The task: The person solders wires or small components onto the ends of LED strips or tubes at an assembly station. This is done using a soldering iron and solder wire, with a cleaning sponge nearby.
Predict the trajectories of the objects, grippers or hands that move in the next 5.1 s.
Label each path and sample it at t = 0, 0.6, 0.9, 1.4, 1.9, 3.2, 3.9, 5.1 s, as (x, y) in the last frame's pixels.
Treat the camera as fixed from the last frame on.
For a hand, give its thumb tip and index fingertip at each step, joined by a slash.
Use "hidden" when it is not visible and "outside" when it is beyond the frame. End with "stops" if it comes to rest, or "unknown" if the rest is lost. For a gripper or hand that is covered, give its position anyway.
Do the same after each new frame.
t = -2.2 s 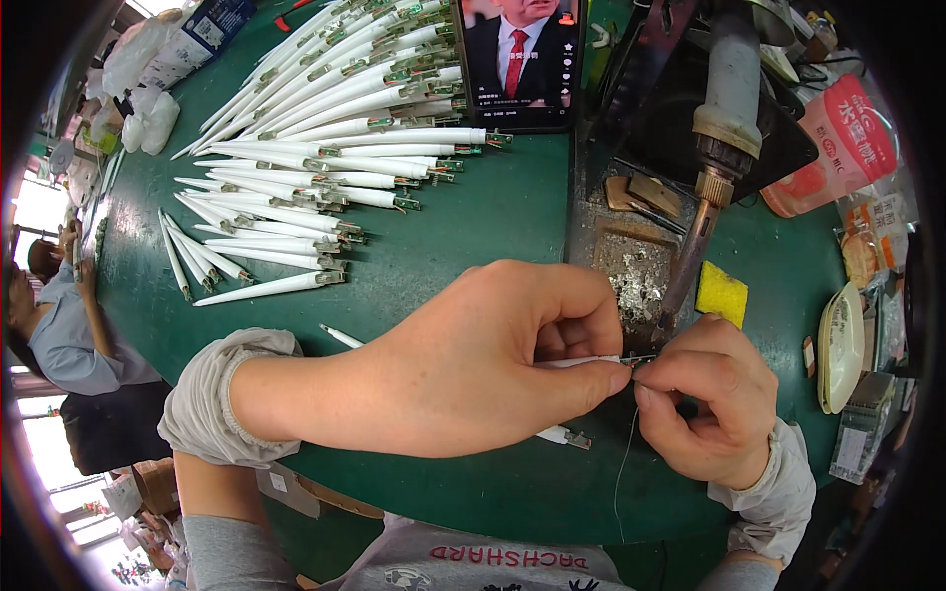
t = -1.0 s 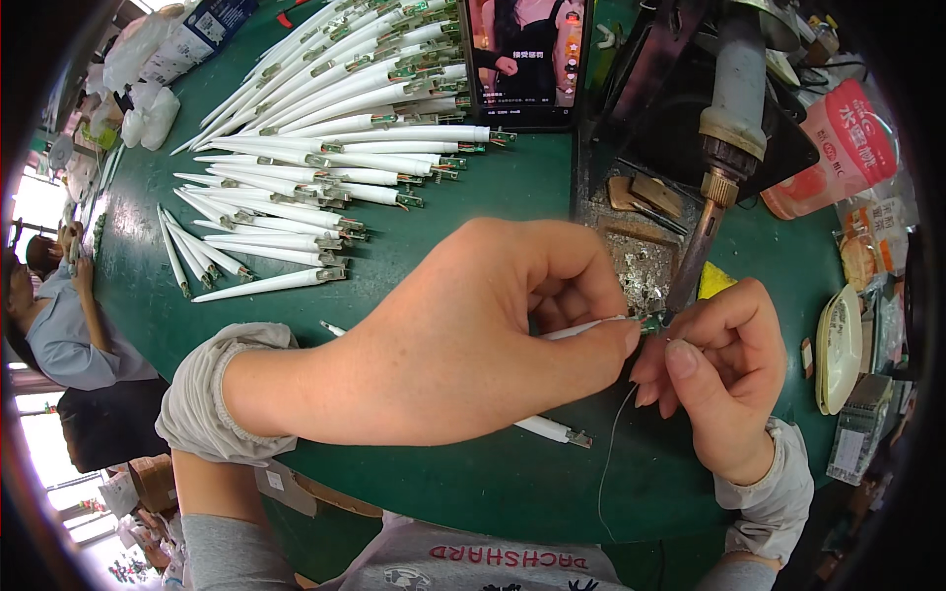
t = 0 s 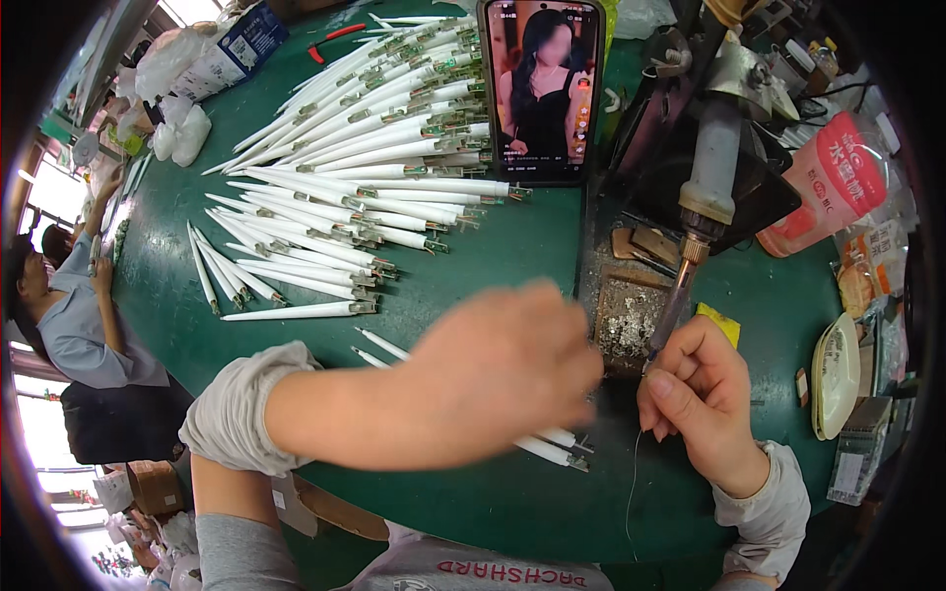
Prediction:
thin solder wire: (634, 473) (636, 468) (629, 471) (620, 470) (607, 468) (612, 466) (606, 463) (641, 468)
white LED tube with circuit board: hidden (456, 288) (579, 396) (559, 403) (556, 368) (560, 376) (559, 364) (517, 408)
left hand: (564, 397)/(564, 373) (549, 378)/(579, 357) (577, 413)/(598, 387) (589, 421)/(593, 400) (597, 383)/(591, 368) (602, 388)/(596, 373) (605, 377)/(599, 365) (519, 353)/(527, 335)
right hand: (652, 375)/(665, 372) (653, 394)/(670, 374) (638, 423)/(652, 388) (635, 409)/(645, 375) (659, 391)/(672, 384) (642, 391)/(656, 359) (663, 382)/(691, 357) (667, 357)/(674, 357)

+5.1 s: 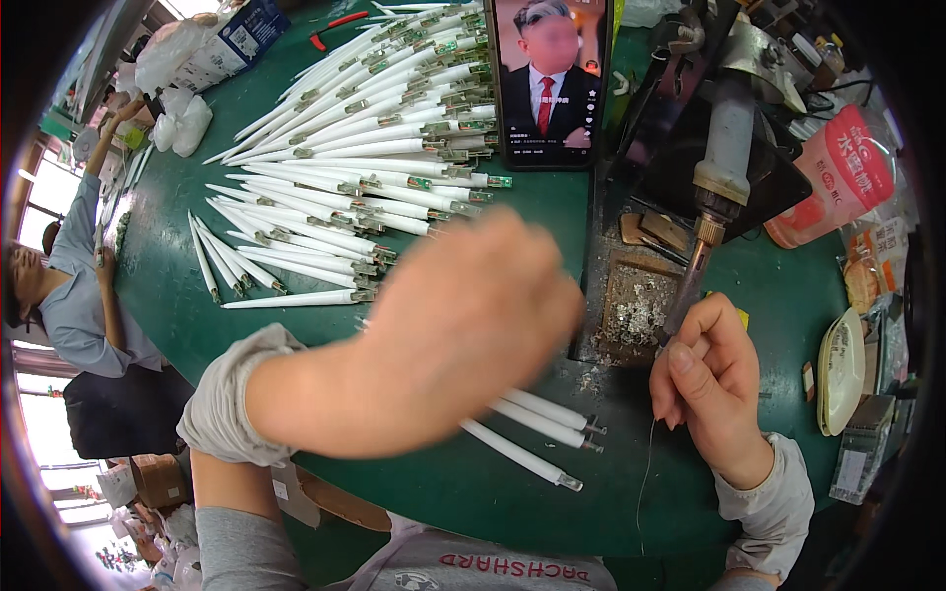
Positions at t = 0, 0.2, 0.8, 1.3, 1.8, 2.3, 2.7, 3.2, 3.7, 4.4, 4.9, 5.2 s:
thin solder wire: (647, 461) (647, 460) (608, 467) (609, 465) (606, 458) (606, 455) (606, 455) (611, 454) (609, 454) (662, 486) (617, 466) (617, 461)
white LED tube with circuit board: hidden hidden (379, 323) (547, 382) (563, 359) (567, 358) (562, 362) (567, 356) (567, 364) (566, 357) stops
left hand: (523, 342)/(531, 322) (437, 214)/(450, 198) (549, 397)/(581, 375) (592, 400)/(591, 384) (611, 372)/(614, 360) (616, 369)/(621, 363) (609, 371)/(613, 364) (617, 366)/(622, 359) (607, 373)/(615, 364) (609, 365)/(604, 354) (617, 368)/(614, 354) (618, 366)/(618, 353)
right hand: (675, 347)/(682, 347) (669, 349)/(677, 349) (630, 407)/(632, 366) (655, 387)/(649, 356) (663, 382)/(675, 376) (666, 375)/(680, 365) (653, 383)/(668, 339) (660, 377)/(674, 335) (650, 384)/(663, 349) (663, 376)/(662, 372) (665, 365)/(670, 361) (667, 361)/(673, 354)

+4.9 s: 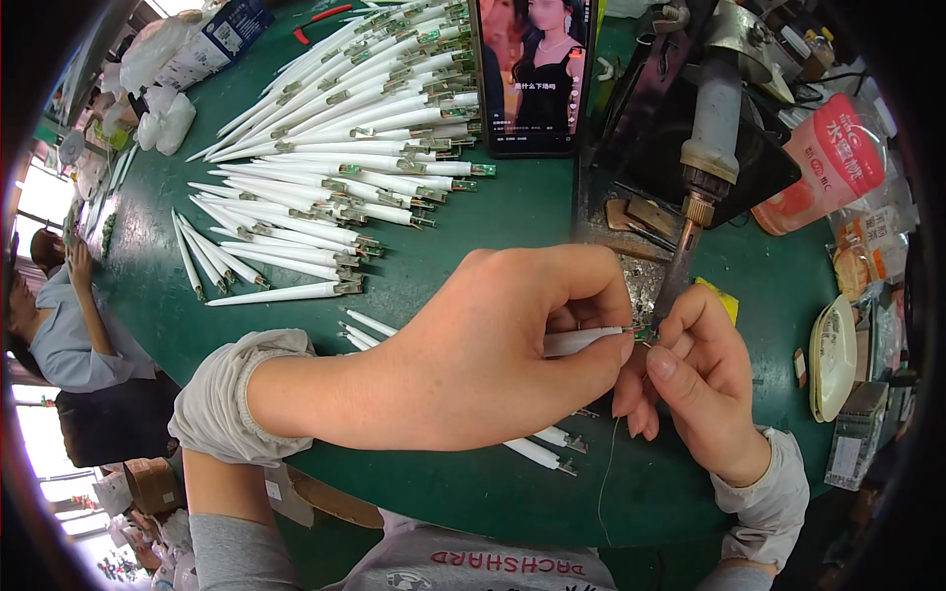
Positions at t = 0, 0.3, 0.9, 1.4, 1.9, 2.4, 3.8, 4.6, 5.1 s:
thin solder wire: (610, 455) (610, 451) (608, 446) (614, 449) (617, 447) (627, 452) (659, 472) (625, 467) (634, 477)
white LED tube with circuit board: (559, 344) (559, 342) (556, 337) (561, 337) (564, 344) (555, 356) (552, 433) stops
white LED tube with circuit board: hidden hidden hidden hidden hidden hidden (254, 312) (551, 424) (558, 416)
left hand: (607, 355)/(604, 340) (609, 353)/(609, 339) (603, 347)/(603, 334) (608, 346)/(607, 327) (614, 352)/(615, 339) (596, 365)/(600, 356) (318, 308)/(319, 296) (598, 447)/(594, 408) (610, 435)/(615, 404)
right hand: (656, 351)/(661, 347) (659, 347)/(665, 340) (669, 339)/(670, 327) (667, 347)/(695, 338) (658, 349)/(689, 335) (672, 359)/(694, 340) (618, 381)/(622, 387) (651, 408)/(640, 388) (661, 428)/(650, 397)

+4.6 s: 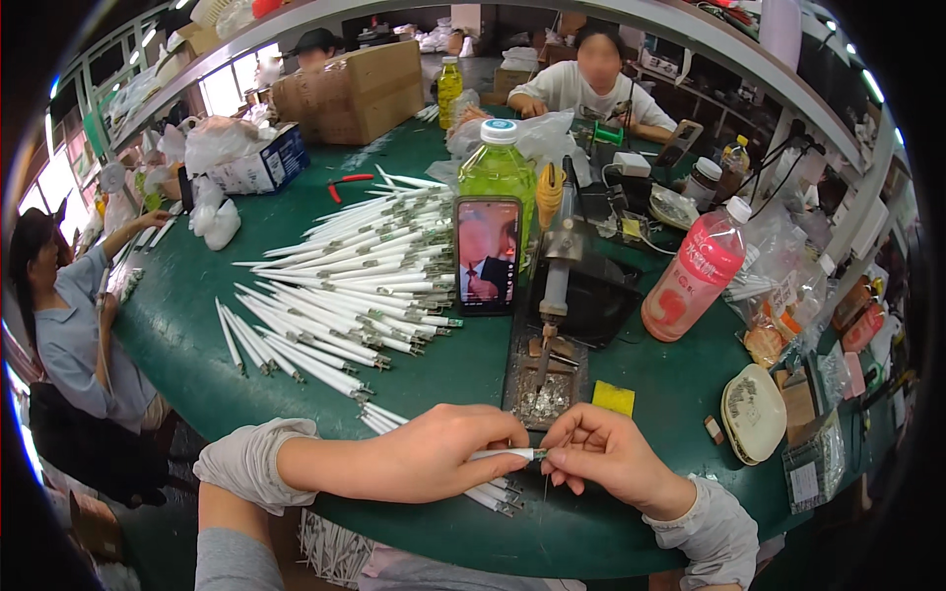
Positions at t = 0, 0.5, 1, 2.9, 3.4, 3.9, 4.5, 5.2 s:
thin solder wire: (545, 493) (547, 490) (543, 488) (586, 479) (548, 481) stops
white LED tube with circuit board: (488, 454) (493, 452) (493, 454) (494, 426) (494, 424) (492, 425) (492, 440) (491, 437)
left hand: (517, 466)/(514, 446) (526, 461)/(530, 449) (521, 461)/(526, 453) (521, 429)/(523, 423) (523, 427)/(526, 420) (521, 427)/(526, 421) (520, 443)/(525, 437) (520, 443)/(517, 437)
right hand: (554, 450)/(548, 442) (560, 458)/(552, 442) (555, 460)/(550, 443) (564, 429)/(568, 429) (554, 425)/(569, 425) (552, 422)/(567, 421) (550, 453)/(545, 431) (545, 453)/(545, 433)

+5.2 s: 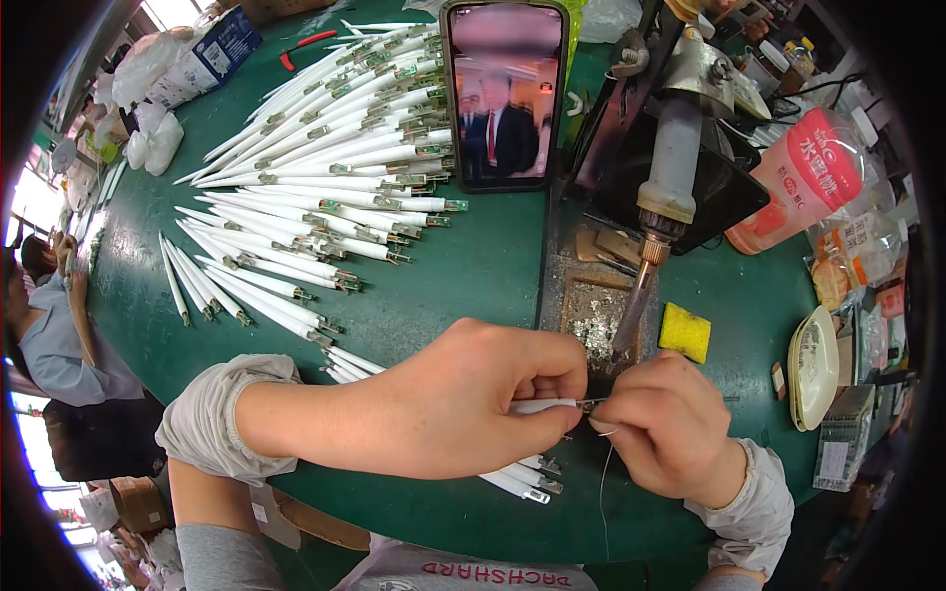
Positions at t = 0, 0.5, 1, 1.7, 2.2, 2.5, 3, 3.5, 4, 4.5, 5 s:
thin solder wire: (603, 479) (612, 467) (604, 465) (622, 468) (614, 472) (614, 472) (613, 473) (604, 481) (585, 473) (596, 481) (594, 480)
white LED tube with circuit board: (525, 406) (539, 369) (544, 361) (520, 396) (453, 409) (539, 448) stops
white LED tube with circuit board: hidden hidden hidden hidden hidden hidden hidden (381, 230) (522, 406) stops
left hand: (569, 415)/(563, 402) (585, 385)/(581, 377) (588, 379)/(584, 378) (565, 407)/(565, 394) (553, 451)/(561, 433) (521, 409)/(525, 397) (371, 228)/(386, 217) (468, 338)/(491, 316) (545, 426)/(567, 392) (557, 420)/(555, 404) (559, 423)/(559, 406)
right hand: (601, 422)/(609, 402) (619, 394)/(637, 387) (620, 386)/(629, 379) (636, 373)/(639, 369) (617, 377)/(625, 377) (613, 382)/(622, 383) (605, 384)/(617, 382) (593, 427)/(606, 411) stops

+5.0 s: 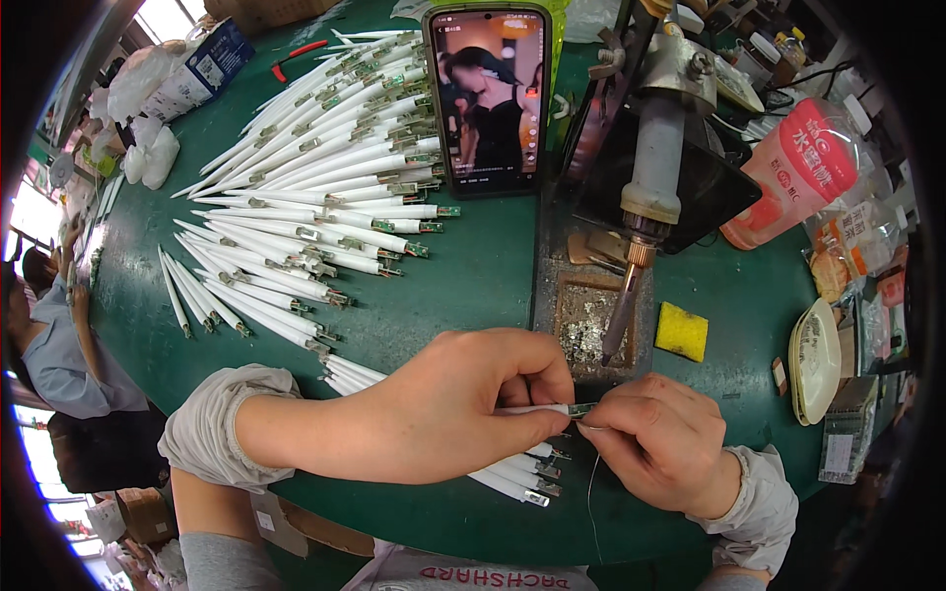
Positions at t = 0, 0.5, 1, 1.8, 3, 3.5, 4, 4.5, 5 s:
thin solder wire: (591, 482) (607, 476) (607, 469) (603, 460) (597, 468) (621, 480) (607, 467) (614, 470) (609, 459)
white LED tube with circuit board: (513, 412) (526, 386) (521, 371) (520, 371) (521, 405) (517, 390) (516, 382) (511, 388) (509, 397)
left hand: (554, 426)/(554, 409) (556, 401)/(552, 385) (564, 387)/(561, 365) (556, 386)/(553, 365) (560, 418)/(560, 403) (555, 399)/(554, 382) (554, 392)/(562, 373) (551, 398)/(559, 381) (545, 406)/(553, 394)
right hand: (591, 425)/(597, 408) (621, 410)/(621, 383) (621, 389)/(638, 375) (611, 393)/(628, 382) (592, 413)/(601, 398) (618, 430)/(633, 413) (622, 395)/(647, 383) (633, 399)/(657, 386) (625, 375)/(643, 365)

